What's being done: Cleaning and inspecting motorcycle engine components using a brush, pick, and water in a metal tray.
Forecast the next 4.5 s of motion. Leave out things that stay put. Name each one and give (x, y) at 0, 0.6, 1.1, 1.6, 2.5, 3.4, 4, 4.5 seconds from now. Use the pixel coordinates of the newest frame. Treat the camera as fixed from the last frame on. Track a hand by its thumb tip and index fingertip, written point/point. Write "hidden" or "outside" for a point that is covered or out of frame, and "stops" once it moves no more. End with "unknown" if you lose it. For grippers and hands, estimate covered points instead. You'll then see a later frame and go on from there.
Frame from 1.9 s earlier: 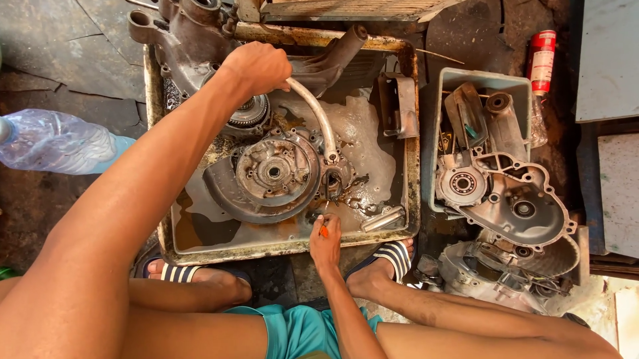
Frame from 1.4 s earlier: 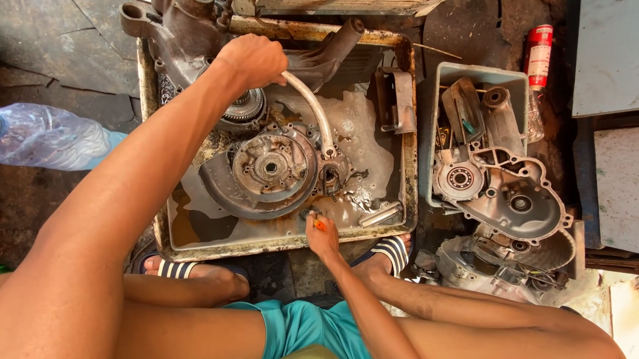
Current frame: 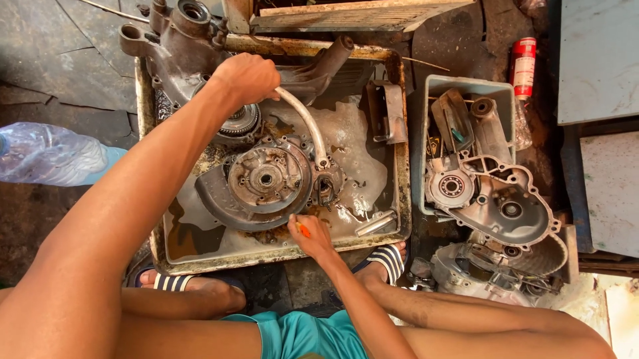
orange-handled brush: (302, 228) (309, 242) (299, 200) (278, 211) (276, 212) (327, 220) (336, 134) (330, 127)
left hand: (279, 103)/(255, 85) (277, 99)/(256, 90) (274, 101)/(257, 90) (277, 102)/(261, 90) (277, 104)/(259, 89) (268, 97)/(263, 76) (266, 91)/(263, 57) (182, 186)/(190, 191)
right hand: (290, 219)/(297, 236) (302, 231)/(306, 242) (294, 191)/(297, 213) (273, 202)/(275, 221) (267, 205)/(273, 224) (318, 219)/(312, 238) (335, 127)/(315, 139) (335, 114)/(319, 127)

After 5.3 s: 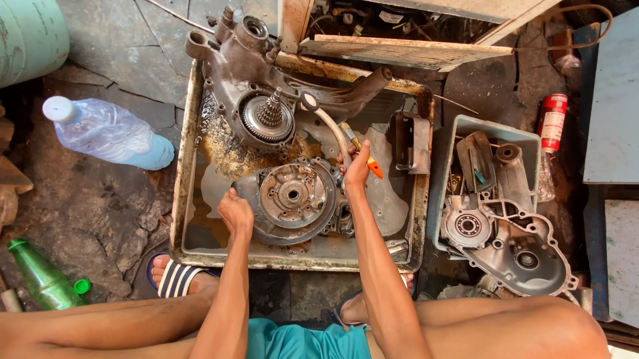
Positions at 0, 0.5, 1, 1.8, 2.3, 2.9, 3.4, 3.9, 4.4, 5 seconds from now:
orange-handled brush: (361, 150) (367, 154) (367, 157) (397, 200) (387, 212) (298, 195) (297, 203) (298, 208) (293, 208) (290, 193)
left hand: (233, 193)/(241, 198) (236, 190)/(245, 197) (236, 190)/(239, 196) (235, 192)/(235, 194) (241, 164)/(243, 155) (298, 118)/(308, 91) (293, 120)/(303, 97) (276, 178)/(276, 167) (276, 211)/(266, 174) (272, 217)/(265, 173)
right hand: (368, 142)/(351, 152) (373, 146)/(357, 155) (369, 145)/(353, 156) (393, 193)/(390, 204) (387, 199)/(374, 210) (291, 186)/(295, 195) (291, 195)/(293, 204) (289, 199)/(293, 206) (283, 203)/(289, 204) (282, 187)/(288, 194)

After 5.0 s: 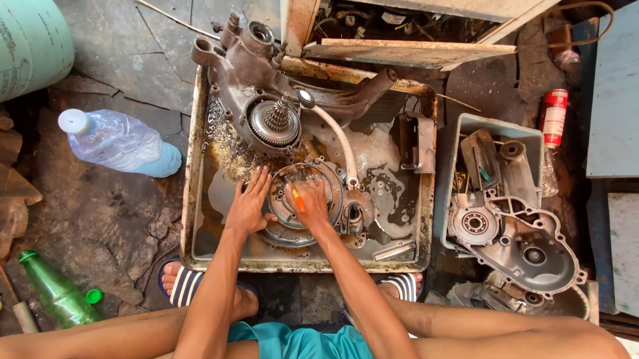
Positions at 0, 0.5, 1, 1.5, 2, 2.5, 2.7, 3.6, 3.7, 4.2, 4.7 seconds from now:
orange-handled brush: (296, 195) (287, 212) (338, 220) (345, 219) (326, 212) (355, 232) (346, 239) (290, 234) (288, 234) (260, 241) (260, 241)
large clear blue plastic water bottle: (120, 143) (120, 143) (120, 143) (120, 143) (120, 143) (120, 143) (120, 143) (120, 143) (120, 143) (120, 143) (138, 145)
left hand: (278, 220)/(271, 176) (279, 221)/(271, 177) (280, 221)/(272, 177) (280, 220)/(273, 177) (281, 219)/(273, 176) (279, 221)/(272, 176) (279, 220)/(273, 177) (275, 216)/(264, 179) (271, 211)/(260, 180) (190, 169)/(157, 174) (143, 157)/(132, 154)
right hand: (287, 189)/(294, 196) (279, 209)/(289, 218) (327, 218)/(334, 224) (332, 211)/(341, 213) (321, 201)/(323, 201) (336, 219)/(342, 228) (328, 226)/(335, 235) (291, 235)/(282, 221) (291, 235)/(281, 221) (252, 206)/(248, 183) (143, 150)/(156, 122)

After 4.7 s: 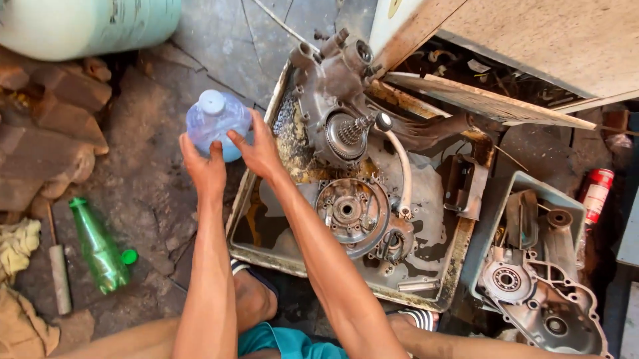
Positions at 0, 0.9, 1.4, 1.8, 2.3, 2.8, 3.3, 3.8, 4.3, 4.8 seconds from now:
large clear blue plastic water bottle: (218, 125) (417, 195) (412, 246) (411, 251) (407, 251) (406, 251) (407, 249) (413, 267) (426, 277) (403, 270)
left hand: (216, 136)/(204, 131) (407, 175)/(382, 168) (368, 222)/(370, 230) (362, 225)/(370, 238) (363, 221)/(373, 232) (364, 223)/(372, 235) (375, 210)/(377, 221) (376, 240)/(377, 248) (397, 247)/(389, 254) (368, 251)/(372, 249)
right hand: (222, 130)/(237, 105) (416, 179)/(426, 190) (394, 229)/(408, 238) (387, 232)/(399, 239) (385, 232)/(395, 234) (385, 232)/(396, 232) (396, 221)/(407, 235) (398, 243)/(411, 255) (416, 252)/(430, 265) (393, 249)/(406, 258)

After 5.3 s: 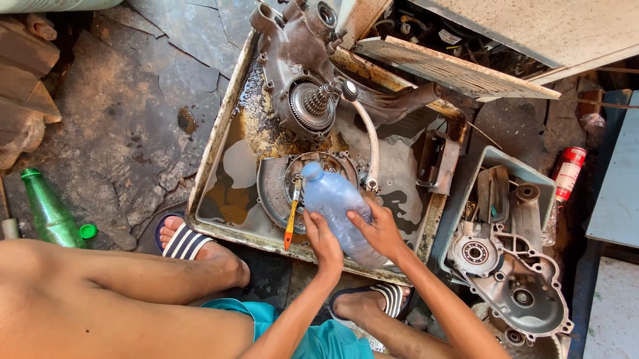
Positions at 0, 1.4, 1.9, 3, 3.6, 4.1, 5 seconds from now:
orange-handled brush: (293, 213) (293, 213) (293, 213) (303, 228) (315, 196) (315, 198) (347, 190)
round crankcase half with kick-start lever: (301, 193) (301, 193) (301, 193) (301, 193) (318, 189) stops
large clear blue plastic water bottle: (341, 212) (138, 60) (154, 75) (164, 82) stops
left hand: (311, 215)/(311, 203) (134, 61)/(106, 59) (149, 82)/(135, 80) (242, 152)/(236, 151) (265, 175)/(264, 168) (274, 170)/(274, 165) (287, 175)/(290, 172)
right hand: (345, 211)/(357, 217) (249, 151)/(241, 131) (187, 124)/(191, 78) (291, 225)/(289, 216) (307, 185)/(303, 197) (305, 191)/(303, 201) (343, 176)/(333, 179)

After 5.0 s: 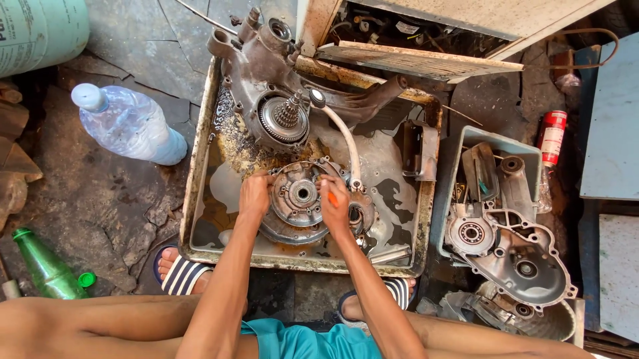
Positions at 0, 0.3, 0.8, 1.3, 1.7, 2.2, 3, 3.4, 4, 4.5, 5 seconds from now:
orange-handled brush: (330, 194) (323, 197) (323, 194) (321, 195) (313, 202) (316, 202) (315, 197) (319, 191) (328, 187) (322, 192) (306, 198)
right hand: (324, 182)/(315, 186) (322, 185)/(307, 196) (316, 181)/(310, 183) (316, 185)/(320, 200) (304, 193)/(310, 208) (309, 189)/(310, 204) (308, 187)/(316, 203) (314, 181)/(319, 198) (324, 178)/(325, 196) (316, 181)/(318, 201) (296, 189)/(304, 207)

